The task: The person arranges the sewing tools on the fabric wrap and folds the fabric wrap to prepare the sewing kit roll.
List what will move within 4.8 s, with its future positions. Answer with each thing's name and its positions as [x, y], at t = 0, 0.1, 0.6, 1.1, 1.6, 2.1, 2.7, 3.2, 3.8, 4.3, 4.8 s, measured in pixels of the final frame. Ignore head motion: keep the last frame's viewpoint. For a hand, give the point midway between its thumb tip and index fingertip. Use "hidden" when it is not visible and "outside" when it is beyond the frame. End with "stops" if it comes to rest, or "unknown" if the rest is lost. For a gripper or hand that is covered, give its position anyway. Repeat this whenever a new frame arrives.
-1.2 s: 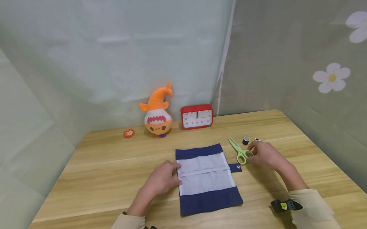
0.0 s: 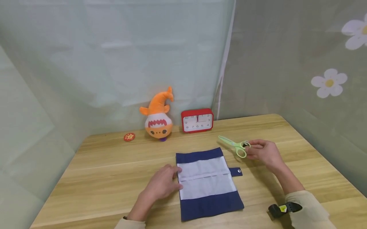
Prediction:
light green scissors: [236, 146] [235, 145] [228, 144] [218, 149] [214, 152] [207, 157] [201, 161] [196, 160] [189, 166] [187, 170] [187, 170]
right hand: [240, 146] [240, 145] [235, 143] [224, 143] [217, 144] [209, 146] [201, 148] [191, 147] [180, 152] [176, 154] [183, 157]

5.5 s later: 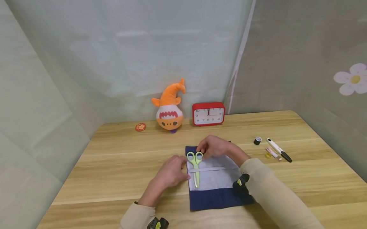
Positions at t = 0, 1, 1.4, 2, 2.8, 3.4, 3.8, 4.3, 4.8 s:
black thread spool: [257, 141] [257, 141] [257, 141] [257, 141] [257, 141] [217, 146] [208, 158] [208, 162] [207, 163]
left hand: [182, 171] [181, 169] [195, 170] [198, 172] [196, 171] stops
right hand: [194, 156] [193, 157] [205, 140] [247, 134] [250, 139] [214, 144] [204, 156] [203, 159] [202, 161]

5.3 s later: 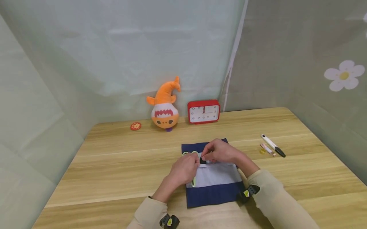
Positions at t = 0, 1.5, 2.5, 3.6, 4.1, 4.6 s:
left hand: [192, 165] [193, 169] [194, 170] [198, 166] [202, 166] [203, 167]
right hand: [196, 159] [196, 165] [197, 169] [202, 157] [243, 135] [275, 146]

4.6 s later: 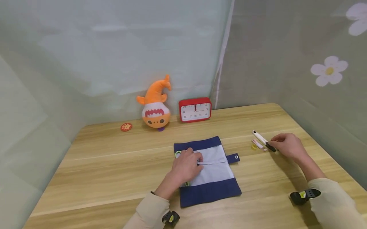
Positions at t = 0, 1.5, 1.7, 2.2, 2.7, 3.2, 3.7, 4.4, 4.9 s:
white thread snips with black cap: [264, 141] [265, 142] [266, 143] [264, 142] [256, 137] [238, 138] [220, 143] [208, 146] [206, 148]
right hand: [265, 142] [249, 135] [250, 134] [254, 133] [251, 126] [234, 126] [216, 131] [205, 135] [202, 137]

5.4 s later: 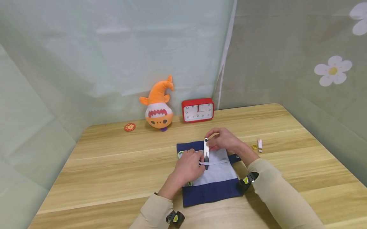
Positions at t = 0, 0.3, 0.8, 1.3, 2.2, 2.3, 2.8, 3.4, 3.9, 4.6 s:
white thread snips with black cap: [206, 153] [206, 156] [205, 160] [206, 162] [208, 169] stops
small pale pink needle tube: [260, 145] [260, 145] [260, 145] [260, 145] [260, 145] [260, 145] [260, 145] [260, 145] [262, 143] [236, 139]
left hand: [197, 166] [196, 166] [196, 166] [196, 165] [196, 165] [195, 165] [196, 165] [195, 165] [197, 162] [204, 163]
right hand: [200, 142] [198, 144] [197, 148] [198, 151] [204, 146] [211, 140] [258, 141] [256, 151] [261, 148] [236, 142]

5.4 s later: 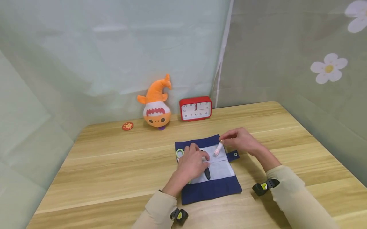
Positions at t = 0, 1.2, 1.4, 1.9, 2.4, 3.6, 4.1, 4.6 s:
small pale pink needle tube: [218, 148] [211, 152] [211, 152] [211, 153] [212, 152] [211, 153] [209, 153] [208, 154]
right hand: [215, 142] [206, 144] [206, 145] [205, 146] [206, 145] [205, 146] [202, 147] [201, 149]

